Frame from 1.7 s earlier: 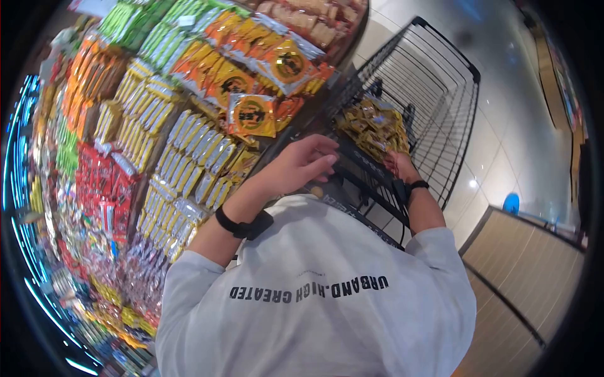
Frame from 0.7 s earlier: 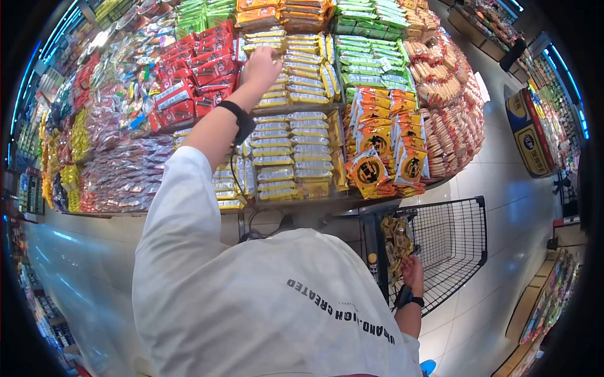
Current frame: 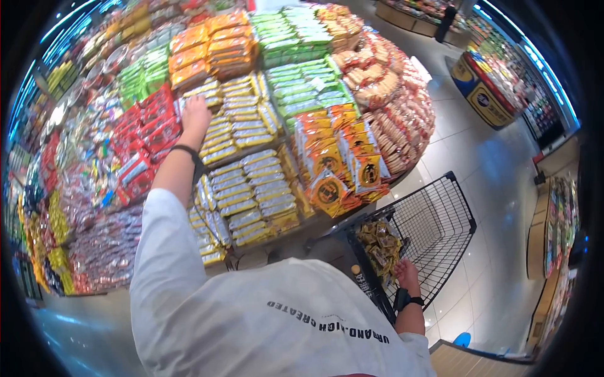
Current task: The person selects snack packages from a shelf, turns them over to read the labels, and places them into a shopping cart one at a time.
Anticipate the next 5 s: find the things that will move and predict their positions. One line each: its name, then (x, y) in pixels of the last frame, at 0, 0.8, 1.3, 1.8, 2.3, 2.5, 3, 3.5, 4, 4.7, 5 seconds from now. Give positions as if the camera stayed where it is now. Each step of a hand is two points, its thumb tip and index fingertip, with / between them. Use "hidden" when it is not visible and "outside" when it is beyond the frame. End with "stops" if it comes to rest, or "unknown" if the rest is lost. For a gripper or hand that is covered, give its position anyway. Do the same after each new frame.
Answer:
yellow wafer snack packet: (201, 99) (203, 96) (251, 97) (383, 240) (411, 242) (413, 248) (397, 262) (392, 258) hidden hidden hidden
left hand: (207, 111)/(203, 100) (209, 107)/(202, 98) (255, 106)/(249, 96) (378, 242)/(381, 225) (371, 255)/(378, 236) (370, 265)/(373, 252) (370, 264)/(372, 253) (366, 261)/(366, 253) (369, 260)/(366, 252) (228, 114)/(223, 108) (206, 106)/(201, 96)
right hand: (405, 259)/(402, 262) (404, 258)/(400, 261) (405, 248)/(401, 251) (393, 247)/(391, 235) (421, 244)/(416, 242) (420, 249)/(415, 251) (402, 266)/(399, 270) (389, 266)/(387, 268) (393, 252)/(391, 255) (409, 235)/(404, 235) (385, 236)/(380, 239)

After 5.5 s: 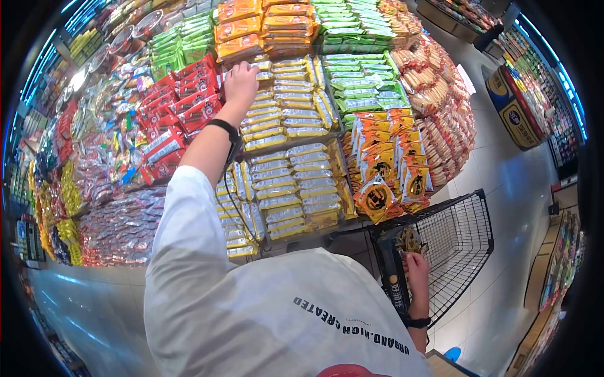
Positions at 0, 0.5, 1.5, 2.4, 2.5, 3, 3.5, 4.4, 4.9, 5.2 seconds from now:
yellow wafer snack packet: (249, 71) (315, 99) (429, 251) (432, 246) (435, 246) (455, 234) (462, 235) (437, 247) (425, 260) (414, 273)
left hand: (254, 78)/(256, 73) (315, 105)/(309, 93) (430, 253)/(429, 238) (426, 251)/(426, 242) (426, 250)/(426, 244) (434, 317)/(433, 303) (433, 310)/(433, 301) (433, 305)/(425, 304) (432, 278)/(429, 275) (393, 219)/(392, 217)
right hand: (410, 253)/(405, 254) (405, 252)/(405, 252) (429, 263)/(426, 256) (435, 260)/(433, 253) (438, 258)/(436, 252) (454, 247)/(453, 240) (460, 246)/(458, 241) (436, 258)/(439, 255) (426, 263)/(423, 266) (411, 274)/(409, 278)

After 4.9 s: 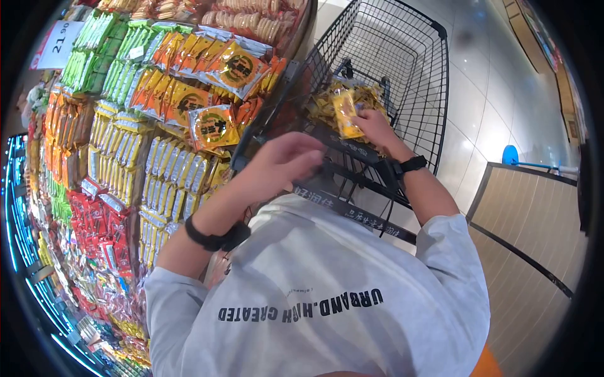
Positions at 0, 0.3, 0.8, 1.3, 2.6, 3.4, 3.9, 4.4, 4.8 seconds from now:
yellow wafer snack packet: (347, 113) (372, 125) hidden hidden hidden hidden hidden hidden hidden
yellow wafer snack packet: hidden hidden (89, 168) (89, 168) (117, 144) (288, 126) (321, 101) (381, 120) (372, 125)
left hand: (316, 156)/(321, 149) (194, 155)/(201, 148) (133, 181)/(136, 180) (102, 169)/(95, 170) (116, 146)/(120, 139) (288, 137)/(289, 108) (292, 128)/(298, 116) (294, 136)/(297, 128) (295, 143)/(296, 136)
right hand: (351, 116)/(356, 119) (370, 129)/(374, 133) (380, 130)/(383, 131) (359, 122)/(360, 125) (315, 111)/(323, 121) (313, 122)/(307, 133) (341, 110)/(337, 112) (386, 123)/(384, 126) (381, 130)/(379, 134)

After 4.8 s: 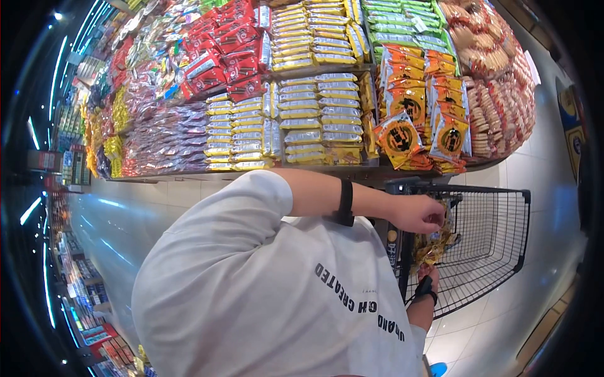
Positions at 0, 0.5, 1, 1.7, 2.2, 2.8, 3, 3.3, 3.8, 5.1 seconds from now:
yellow wafer snack packet: hidden hidden (277, 7) outside outside outside outside (433, 101) (442, 235) (424, 260)
left hand: (436, 229)/(436, 224) (428, 192)/(430, 191) (320, 17)/(317, 10) (295, 2)/outside outside outside (338, 4)/outside (420, 94)/(433, 68) (441, 224)/(453, 212) (427, 245)/(430, 234)
right hand: (430, 262)/(427, 262) (442, 255)/(436, 256) (455, 264)/(449, 261) (404, 238)/(410, 238) (403, 237)/(408, 241) (402, 246)/(409, 244) (413, 248)/(418, 243) (421, 247)/(427, 238) (432, 255)/(430, 245) (415, 262)/(409, 264)

